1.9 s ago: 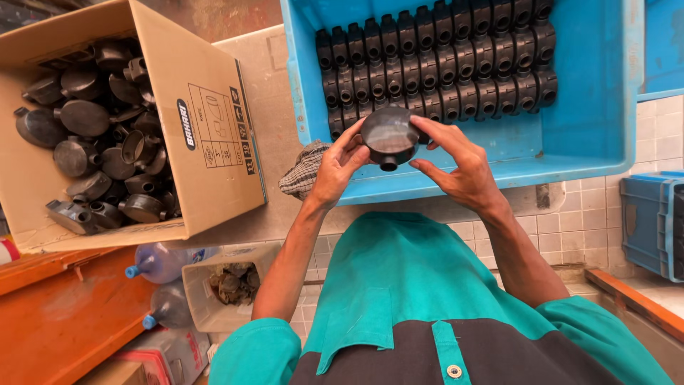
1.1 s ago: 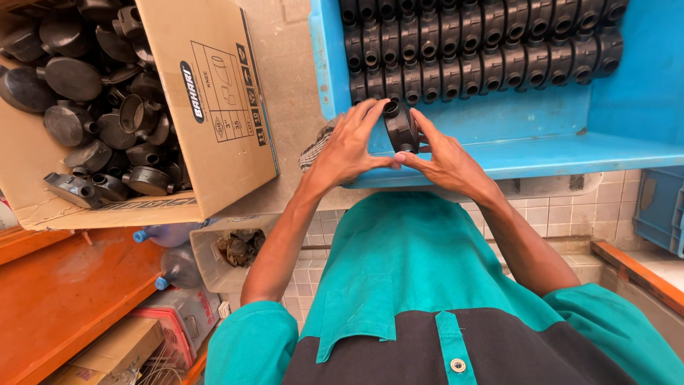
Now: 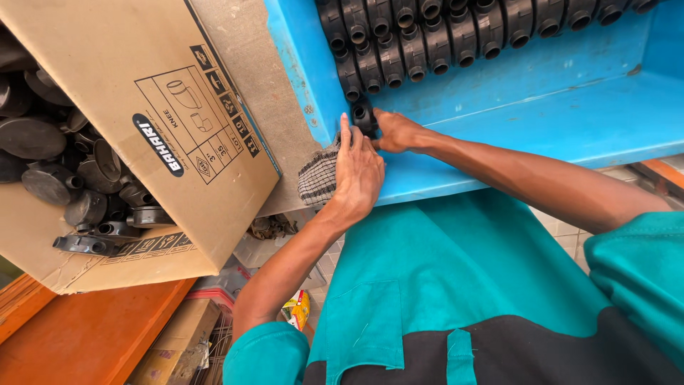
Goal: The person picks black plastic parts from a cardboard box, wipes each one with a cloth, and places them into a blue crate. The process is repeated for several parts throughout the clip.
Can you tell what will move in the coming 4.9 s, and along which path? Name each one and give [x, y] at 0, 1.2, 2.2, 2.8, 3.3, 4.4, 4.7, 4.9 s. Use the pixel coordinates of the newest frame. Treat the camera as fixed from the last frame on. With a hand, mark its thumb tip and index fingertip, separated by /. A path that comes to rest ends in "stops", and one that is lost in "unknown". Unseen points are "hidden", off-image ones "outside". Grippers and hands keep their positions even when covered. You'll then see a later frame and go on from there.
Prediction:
round black plastic junction box: [364, 119] [357, 140] hidden hidden hidden hidden hidden hidden
grey checked cloth: [318, 178] [331, 156] [322, 93] [318, 76] stops
round black plastic junction box: hidden hidden hidden hidden hidden [88, 256] [171, 236] [255, 205]
left hand: [382, 165]/[365, 146] [354, 154]/[293, 133] [248, 243]/[241, 213] [193, 266]/[174, 245] [76, 253]/[42, 245] [90, 282]/[49, 255] [188, 266]/[143, 251] [277, 250]/[261, 243]
right hand: [368, 144]/[375, 110] [389, 172]/[383, 138] [342, 96]/[343, 75] [291, 167]/[299, 166] [119, 242]/[84, 217] [130, 248]/[83, 232] [216, 240]/[178, 193] [299, 184]/[285, 147]

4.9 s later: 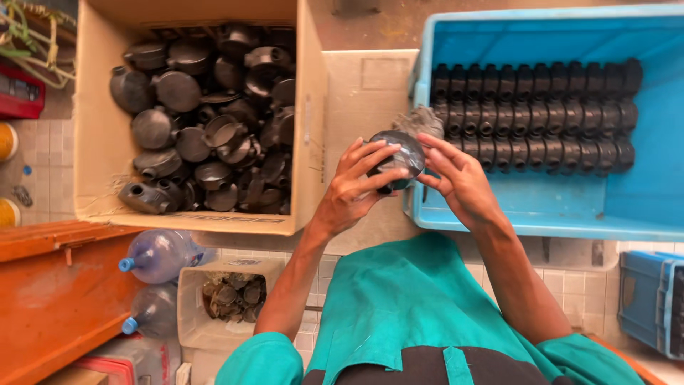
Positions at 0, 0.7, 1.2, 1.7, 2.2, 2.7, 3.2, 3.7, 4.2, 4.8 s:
grey checked cloth: [421, 124] [416, 132] [404, 135] [394, 149] [398, 134] [410, 162] [413, 141] [423, 201] [414, 211] [407, 156]
round black plastic junction box: [395, 158] [386, 161] [381, 158] [370, 160] [391, 174] [392, 164] [407, 177] [414, 168] [406, 179] [386, 187]
left hand: [398, 193]/[406, 171] [392, 191]/[363, 132] [389, 189]/[366, 129] [381, 194]/[361, 133] [399, 210]/[381, 145] [402, 196]/[391, 152] [405, 198]/[412, 167] [412, 195]/[416, 156] [407, 217]/[401, 153] [397, 191]/[395, 156]
right hand: [431, 154]/[421, 137] [421, 155]/[436, 134] [404, 151]/[416, 133] [402, 189]/[401, 169] [416, 157]/[416, 140] [421, 184]/[425, 164] [432, 166]/[431, 144] [417, 180]/[428, 145] [426, 173]/[409, 156] [407, 201]/[406, 187]

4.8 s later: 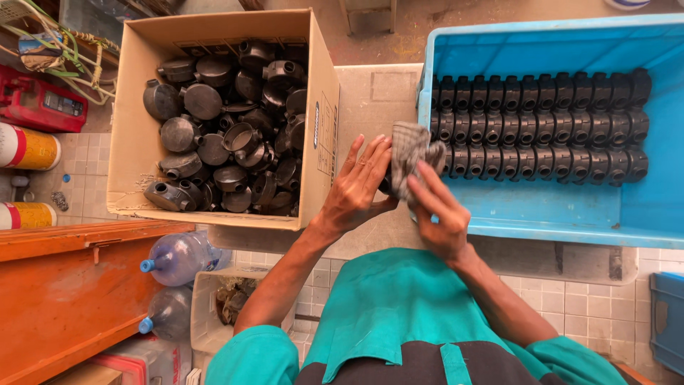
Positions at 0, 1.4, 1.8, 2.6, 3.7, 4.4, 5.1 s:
grey checked cloth: [411, 156] [416, 168] [424, 191] [426, 196] [432, 176] [417, 162] [423, 188]
round black plastic junction box: [388, 180] [398, 162] [399, 171] [393, 159] [407, 158] [393, 157] [397, 162]
left hand: [399, 185]/[395, 149] [408, 184]/[389, 139] [404, 198]/[405, 148] [408, 179]/[392, 139] [424, 190]/[402, 129] [399, 173]/[404, 134] [401, 183]/[383, 132]
right hand: [409, 195]/[407, 180] [423, 175]/[428, 158] [431, 180]/[436, 162] [412, 206]/[422, 187] [413, 189]/[431, 170] [402, 190]/[411, 166] [428, 168]/[432, 155]

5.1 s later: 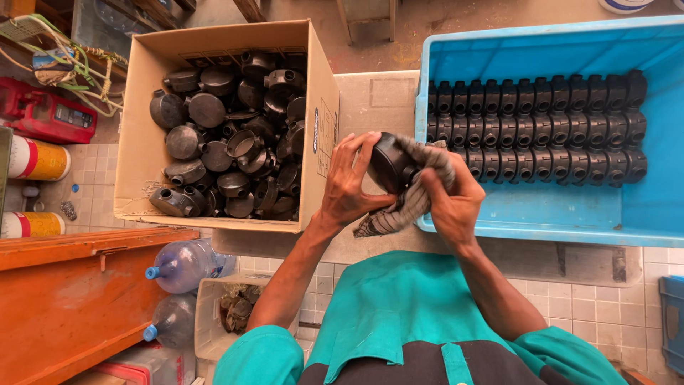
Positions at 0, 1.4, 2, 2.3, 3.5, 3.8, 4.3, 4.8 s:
grey checked cloth: [417, 187] [409, 181] [425, 183] [433, 180] [411, 129] [405, 136] [419, 142] [419, 142]
round black plastic junction box: [392, 164] [393, 158] [390, 153] [399, 161] [369, 158] [373, 157] [453, 172] [489, 189]
left hand: [397, 184]/[378, 134] [400, 175]/[392, 132] [410, 175]/[376, 122] [413, 195]/[404, 135] [387, 180]/[349, 134] [392, 180]/[354, 134] [436, 188]/[433, 146] [472, 213]/[480, 186]
right hand: [421, 168]/[425, 155] [397, 199]/[405, 172] [417, 184]/[422, 174] [407, 183]/[423, 156] [402, 146]/[398, 130] [403, 141]/[406, 116] [469, 189]/[491, 147] [500, 185]/[503, 161]

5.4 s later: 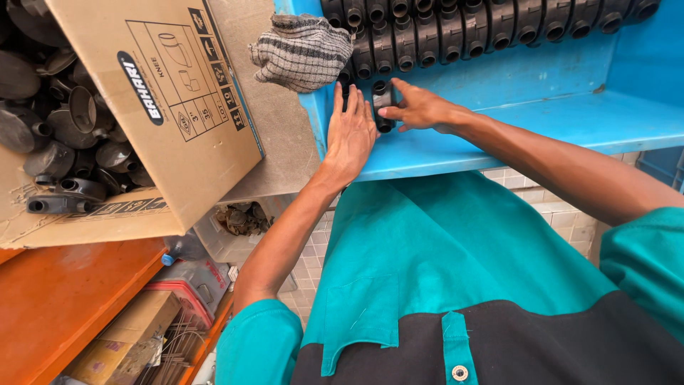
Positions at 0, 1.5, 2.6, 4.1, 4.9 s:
round black plastic junction box: [384, 107] [371, 100] [365, 95] stops
round black plastic junction box: [16, 128] [16, 128] [16, 128] [13, 122] [120, 145]
left hand: [381, 134]/[368, 103] [367, 129]/[362, 117] [368, 135]/[368, 115] [65, 139]/outside [146, 184]/[31, 170]
right hand: [379, 110]/[394, 80] [374, 120]/[386, 93] [390, 129]/[399, 87] [14, 154]/outside [168, 154]/[163, 105]

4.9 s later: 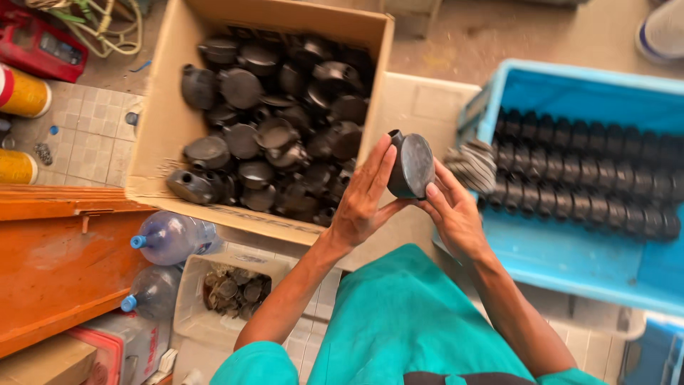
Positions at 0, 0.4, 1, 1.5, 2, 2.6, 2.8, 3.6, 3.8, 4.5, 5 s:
grey checked cloth: [471, 166] [471, 166] [457, 190] [465, 212] [471, 193] [464, 192] [470, 209] [461, 248] [469, 218] [461, 203] [470, 193]
round black plastic junction box: [410, 165] [444, 200] [435, 207] [439, 212] [456, 228] [453, 231] [448, 200] [459, 214] [443, 208] [436, 220] [451, 205]
left hand: [418, 196]/[394, 150] [470, 235]/[463, 183] [446, 230]/[449, 190] [458, 241]/[455, 195] [483, 258]/[474, 204] [472, 256]/[469, 204] [470, 239]/[463, 184] [482, 280]/[468, 194] [470, 265]/[456, 189] [464, 254]/[461, 195] [470, 239]/[464, 182]
right hand: [427, 185]/[430, 156] [463, 219]/[452, 198] [463, 204]/[470, 194] [470, 246]/[485, 214] [482, 220]/[501, 211] [477, 231]/[494, 224] [472, 239]/[490, 235] [489, 219]/[473, 186] [477, 211]/[480, 188] [467, 252]/[473, 231] [481, 219]/[490, 194]

